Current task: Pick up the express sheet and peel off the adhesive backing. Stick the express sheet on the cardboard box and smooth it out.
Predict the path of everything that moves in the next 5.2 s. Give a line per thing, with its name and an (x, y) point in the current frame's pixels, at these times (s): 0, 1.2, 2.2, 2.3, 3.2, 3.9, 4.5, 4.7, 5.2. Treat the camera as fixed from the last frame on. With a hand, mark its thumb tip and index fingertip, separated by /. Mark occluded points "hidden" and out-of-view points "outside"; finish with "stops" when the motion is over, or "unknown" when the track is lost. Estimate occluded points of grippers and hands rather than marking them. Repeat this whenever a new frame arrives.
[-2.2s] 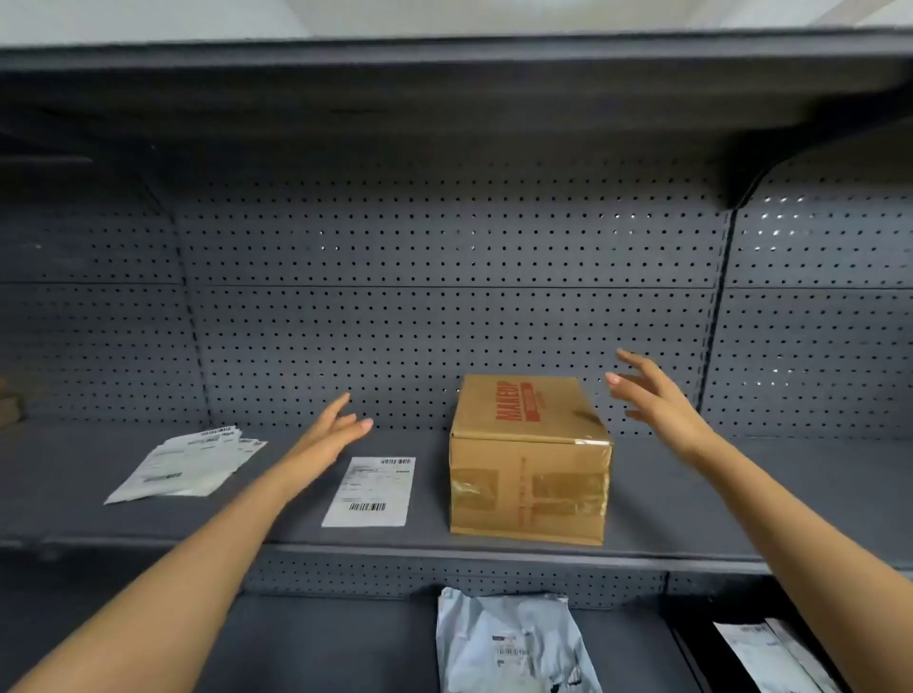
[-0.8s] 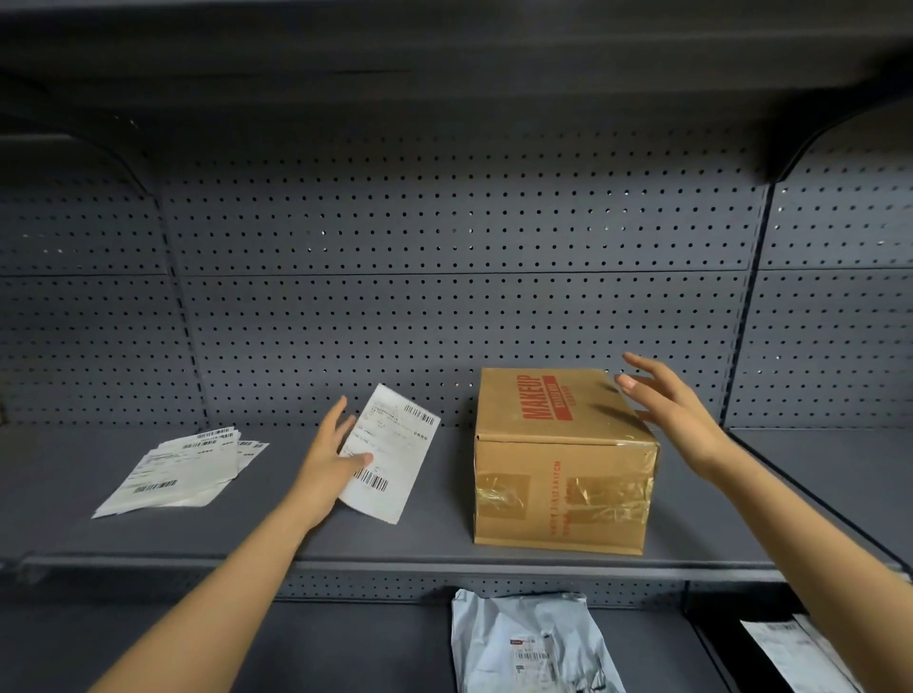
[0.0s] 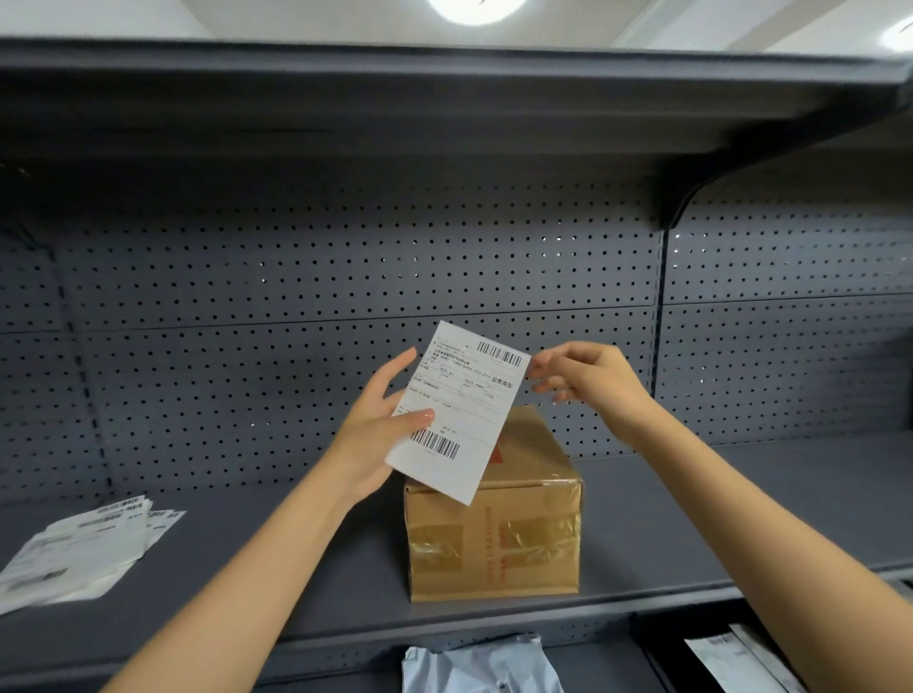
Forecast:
white printed shipping label: (459, 410) (454, 426) (488, 423) (484, 426) (460, 378) (444, 369) (433, 385) stops
white label backing paper: hidden hidden hidden hidden (509, 380) (552, 386) (686, 423) (687, 444) (662, 508)
left hand: (437, 420)/(422, 353) (430, 430)/(413, 361) (501, 370)/(509, 363) (497, 369)/(510, 367) (418, 358)/(428, 358) (367, 370)/(380, 371) (361, 371)/(367, 367) (362, 370)/(368, 366) (349, 365)/(358, 362)
right hand: (543, 362)/(530, 365) (531, 375)/(526, 386) (505, 369)/(500, 379) (503, 372)/(498, 382) (540, 376)/(537, 383) (623, 379)/(639, 388) (721, 391)/(738, 400) (718, 424)/(732, 431) (677, 471)/(667, 473)

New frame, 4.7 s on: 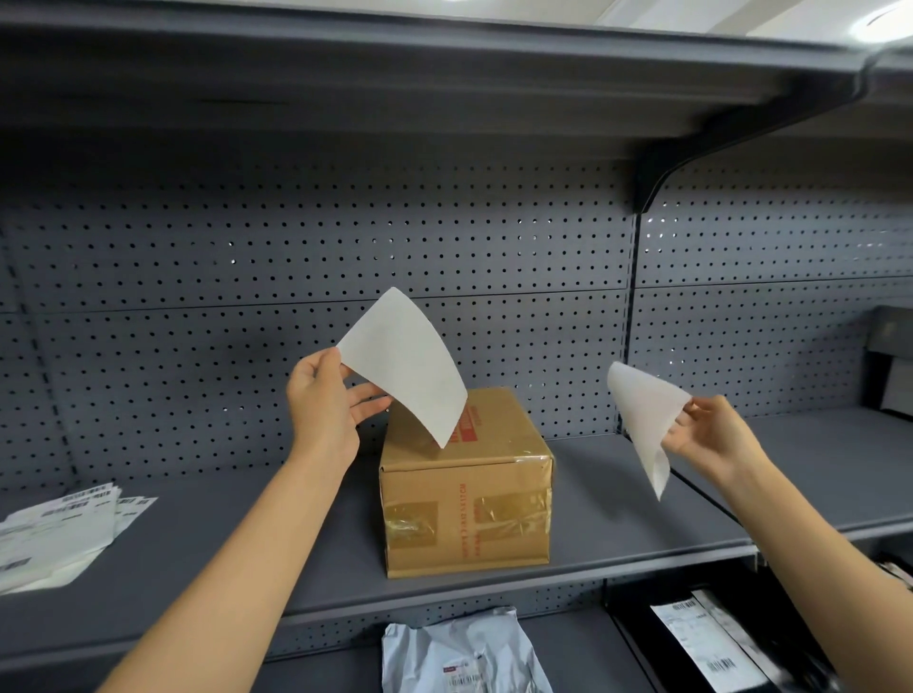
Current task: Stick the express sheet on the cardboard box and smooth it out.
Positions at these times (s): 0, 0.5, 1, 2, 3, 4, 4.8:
white printed shipping label: (405, 364) (398, 362) (410, 366) (407, 350) (464, 358) (455, 349) (461, 406)
white label backing paper: (648, 417) (627, 482) (599, 477) stops
left hand: (334, 350)/(341, 347) (321, 345)/(330, 342) (330, 349)/(340, 346) (364, 327)/(382, 325) (427, 369)/(433, 367) (411, 344)/(419, 358) (426, 388)/(415, 404)
right hand: (681, 400)/(694, 407) (644, 447)/(634, 450) (661, 445)/(667, 458) (458, 387)/(452, 373) (493, 366)/(497, 370) (493, 351)/(500, 342) (491, 394)/(501, 382)

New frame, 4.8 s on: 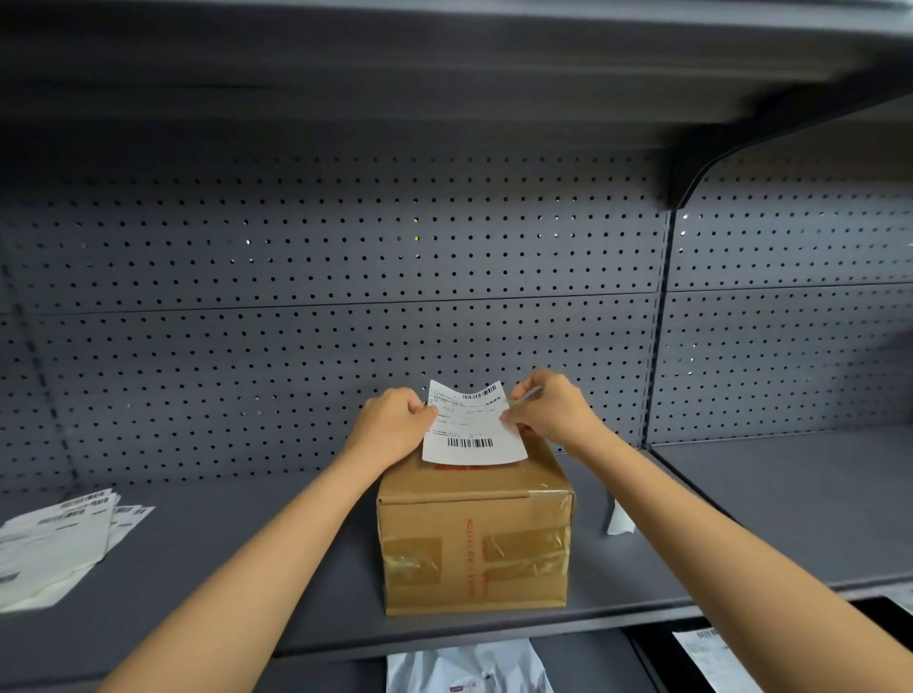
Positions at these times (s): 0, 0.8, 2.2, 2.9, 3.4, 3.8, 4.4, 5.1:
left hand: (433, 405)/(420, 422) (429, 422)/(421, 435) (455, 444)/(469, 430) (453, 417)/(476, 430) (434, 404)/(461, 415) (427, 403)/(447, 416) (438, 387)/(453, 410) (408, 431)/(447, 445)
right hand: (504, 412)/(516, 400) (503, 424)/(503, 409) (481, 443)/(469, 439) (468, 433)/(458, 437) (485, 420)/(474, 423) (501, 416)/(491, 424) (491, 406)/(491, 423) (511, 439)/(494, 450)

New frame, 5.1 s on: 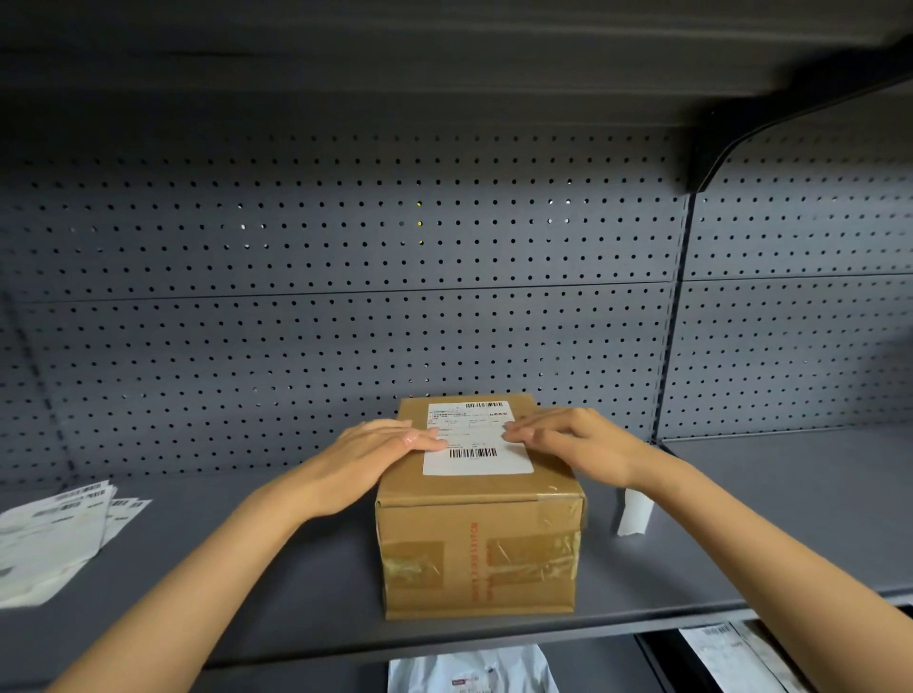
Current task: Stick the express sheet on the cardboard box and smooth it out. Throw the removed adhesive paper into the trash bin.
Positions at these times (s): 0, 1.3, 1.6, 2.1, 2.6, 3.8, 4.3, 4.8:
white label backing paper: (636, 510) (636, 510) (636, 510) (636, 510) (650, 497) (785, 511) outside hidden
left hand: (409, 428)/(451, 443) (428, 509)/(448, 459) (411, 517)/(435, 462) (524, 477)/(529, 430) (569, 387)/(574, 363) (663, 445)/(673, 398) outside unknown
right hand: (519, 437)/(500, 448) (537, 502)/(505, 461) (537, 498)/(517, 467) (664, 497)/(656, 480) (633, 492)/(656, 481) (766, 506)/(744, 476) outside unknown

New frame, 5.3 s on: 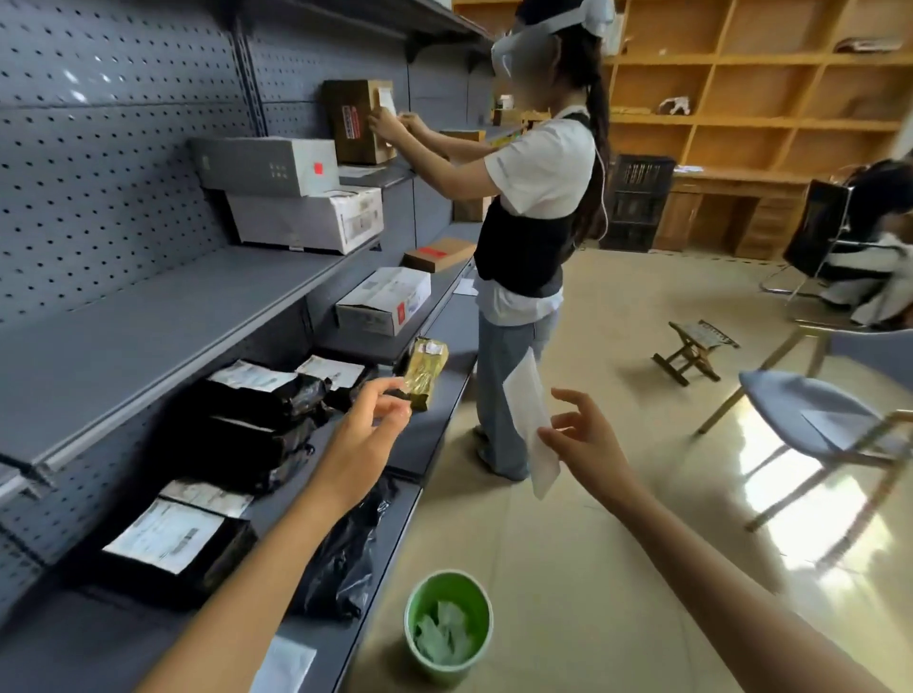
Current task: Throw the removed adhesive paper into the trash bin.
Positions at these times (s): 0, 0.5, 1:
white label backing paper: (532, 421) (463, 456) (459, 531)
left hand: (406, 407)/(413, 380) (403, 446)/(409, 436) (419, 510)/(420, 506)
right hand: (539, 431)/(545, 397) (479, 476)/(482, 459) (469, 546)/(471, 534)

